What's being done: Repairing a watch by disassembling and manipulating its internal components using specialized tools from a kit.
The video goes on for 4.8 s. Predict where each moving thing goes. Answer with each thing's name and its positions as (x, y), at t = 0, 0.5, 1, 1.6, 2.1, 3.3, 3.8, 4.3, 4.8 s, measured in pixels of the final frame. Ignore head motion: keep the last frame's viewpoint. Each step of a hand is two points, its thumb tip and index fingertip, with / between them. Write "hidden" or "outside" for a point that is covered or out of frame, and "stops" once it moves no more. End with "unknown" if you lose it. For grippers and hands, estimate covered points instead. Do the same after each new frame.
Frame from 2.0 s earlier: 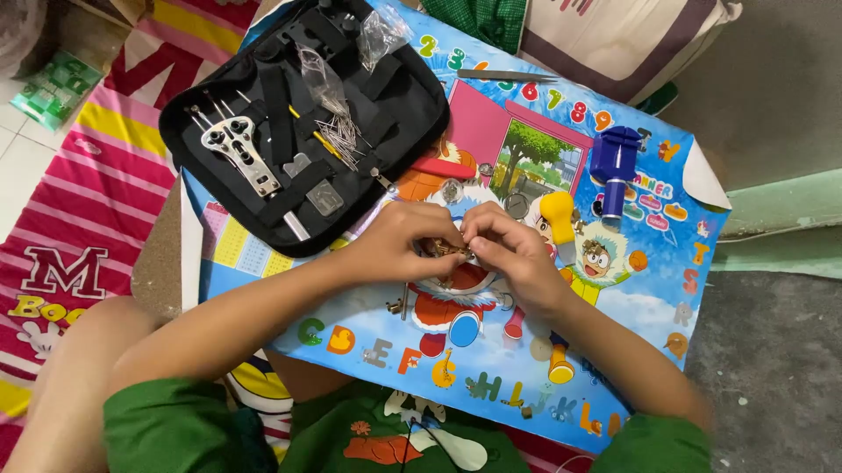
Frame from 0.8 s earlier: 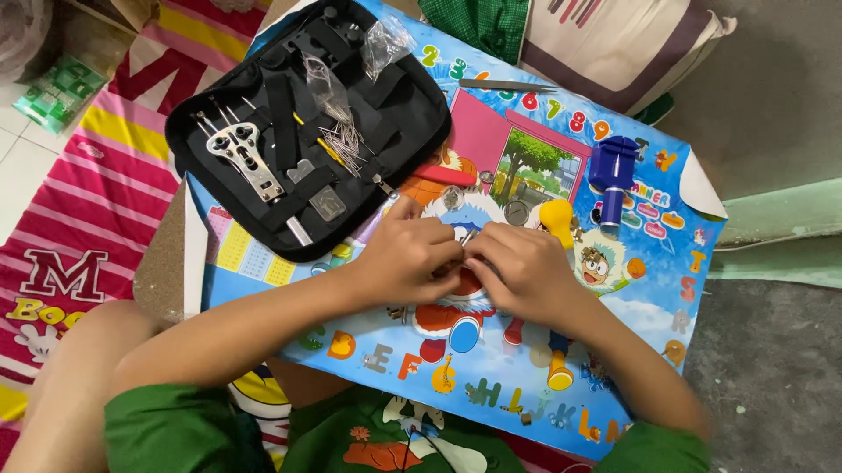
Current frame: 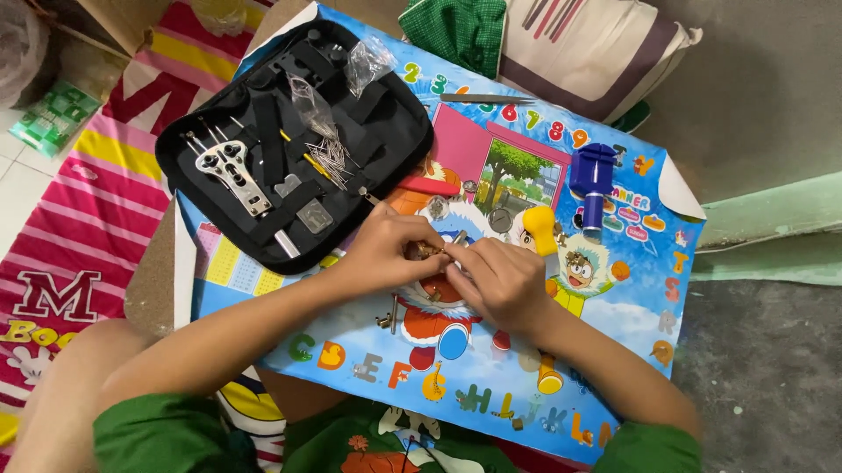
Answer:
small metal watchmaker's hammer: (462, 242) (474, 272) (474, 273) (470, 249) (474, 258) (503, 258) (497, 257) (496, 258) (469, 247)
left hand: (444, 256)/(445, 253) (448, 256)/(445, 257) (455, 263)/(455, 255) (449, 256)/(449, 247) (447, 274)/(437, 260) (440, 252)/(429, 244) stops
right hand: (448, 262)/(449, 250) (453, 263)/(451, 250) (458, 264)/(458, 252) (453, 261)/(449, 245) (477, 266)/(486, 258) (480, 253)/(477, 238) (479, 252)/(467, 231) (482, 254)/(466, 242) (479, 254)/(465, 246)

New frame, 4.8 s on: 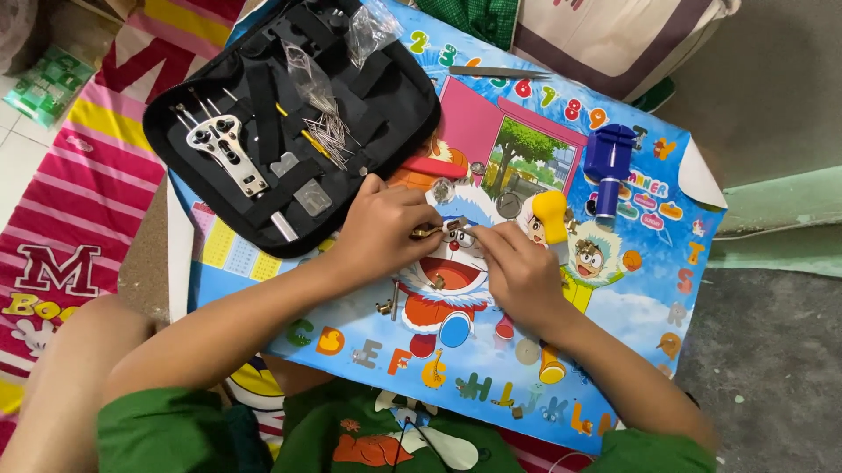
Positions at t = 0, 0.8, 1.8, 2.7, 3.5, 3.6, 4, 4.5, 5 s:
gold metal wristwatch: (425, 231) (424, 234) (425, 234) (425, 235) (425, 236) (425, 236) (423, 234) (441, 255) (455, 246)
small metal watchmaker's hammer: (474, 233) (472, 231) (482, 236) (475, 240) (465, 240) (473, 238) (475, 232) (492, 250) (534, 261)
left hand: (443, 234)/(431, 228) (444, 236)/(432, 233) (443, 237)/(431, 233) (443, 236)/(431, 233) (445, 241)/(431, 234) (446, 240)/(433, 234) (451, 224)/(451, 229) (454, 232)/(460, 235) (453, 233)/(437, 215)
right hand: (484, 241)/(470, 232) (493, 245)/(475, 229) (498, 243)/(482, 232) (487, 243)/(478, 242) (481, 247)/(471, 240) (489, 244)/(478, 236) (483, 238)/(480, 232) (450, 277)/(455, 251) (460, 272)/(472, 245)

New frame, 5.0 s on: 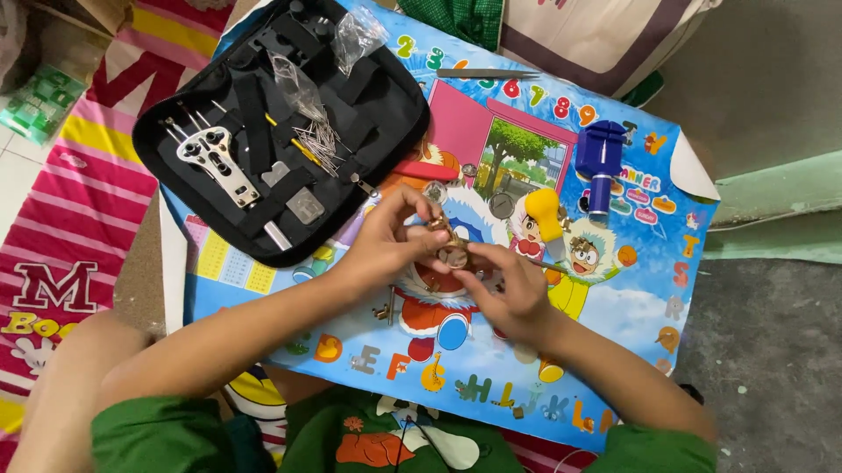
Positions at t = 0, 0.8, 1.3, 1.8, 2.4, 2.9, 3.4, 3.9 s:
gold metal wristwatch: (450, 250) (436, 256) (438, 266) (408, 211) (441, 266) (406, 199) (429, 242) (420, 227)
small metal watchmaker's hammer: (529, 261) (508, 258) stops
left hand: (447, 236)/(430, 219) (428, 236)/(448, 224) (462, 278)/(464, 260) (430, 217)/(429, 207) (456, 275)/(460, 261) (422, 201)/(424, 193) (451, 245)/(453, 239) (442, 230)/(444, 226)
right hand: (457, 275)/(467, 248) (473, 271)/(479, 253) (465, 275)/(470, 262) (466, 267)/(466, 243) (470, 267)/(467, 243) (435, 293)/(431, 285) (445, 290)/(448, 276) (440, 296)/(438, 287)

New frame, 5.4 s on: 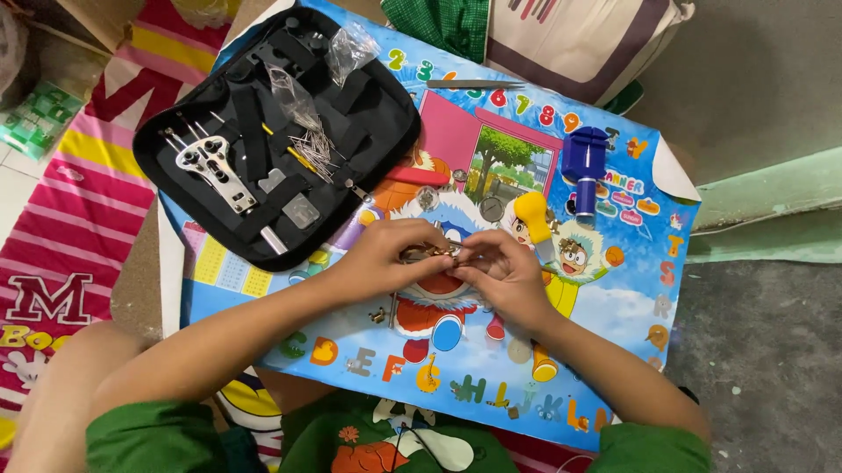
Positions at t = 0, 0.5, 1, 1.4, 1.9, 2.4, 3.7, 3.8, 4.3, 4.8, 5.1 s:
left hand: (449, 261)/(451, 254) (449, 263)/(450, 257) (448, 266)/(450, 258) (448, 260)/(449, 254) (447, 266)/(452, 258) (446, 274)/(449, 268) (441, 267)/(434, 263) stops
right hand: (452, 273)/(461, 244) (459, 269)/(473, 251) (464, 260)/(463, 256) (466, 256)/(460, 250) (460, 266)/(459, 247) (455, 268)/(455, 264) (499, 200)/(501, 203) (497, 192)/(501, 196) (501, 191)/(505, 201) (495, 191)/(499, 198) (502, 203)/(503, 208)

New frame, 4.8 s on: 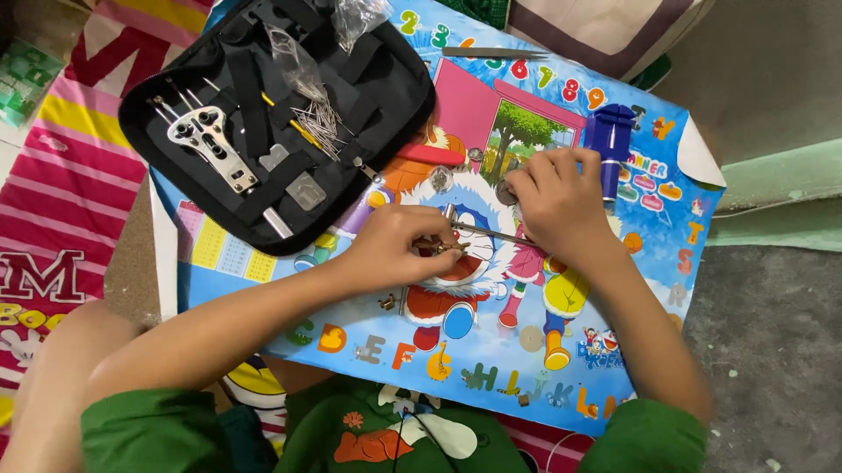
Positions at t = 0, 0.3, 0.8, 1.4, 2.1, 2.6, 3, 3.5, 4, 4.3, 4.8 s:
right hand: (514, 174)/(518, 182) (525, 189)/(525, 194) (556, 211)/(555, 210) (540, 233)/(533, 244) (533, 234)/(524, 232) (506, 238)/(497, 240) (482, 249)/(469, 250) (473, 249)/(465, 252) (470, 254)/(458, 252) (458, 259)/(452, 246) (461, 261)/(455, 246)

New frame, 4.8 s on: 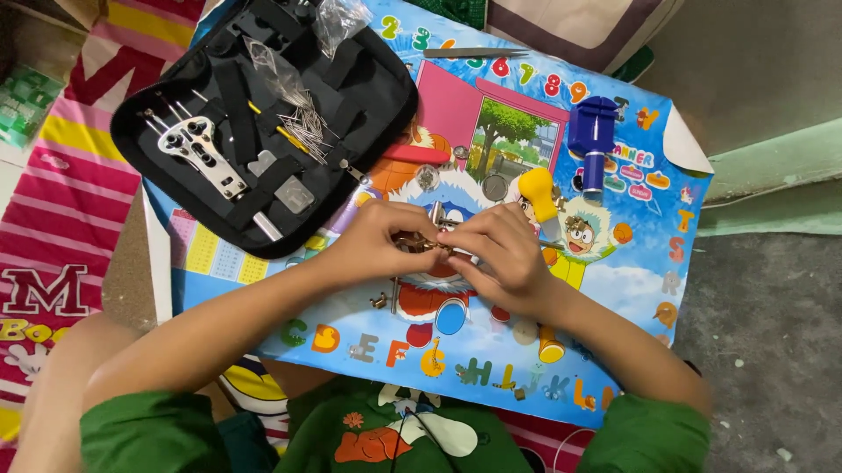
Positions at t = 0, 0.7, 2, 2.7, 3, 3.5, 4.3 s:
gold metal wristwatch: (418, 243) (423, 254) (421, 254) (412, 235) (415, 238) (421, 233) (406, 210)
small gold watch band link: hidden hidden hidden (441, 235) (446, 245) (453, 234) (434, 212)
left hand: (438, 255)/(441, 253) (446, 264)/(439, 262) (447, 266)/(435, 262) (433, 242)/(426, 242) (433, 251)/(432, 249) (447, 237)/(453, 235) (433, 204)/(434, 192)
right hand: (448, 254)/(440, 239) (448, 249)/(444, 249) (445, 247)/(442, 251) (454, 265)/(461, 266) (458, 247)/(453, 232) (462, 238)/(457, 227) (476, 223)/(471, 215)

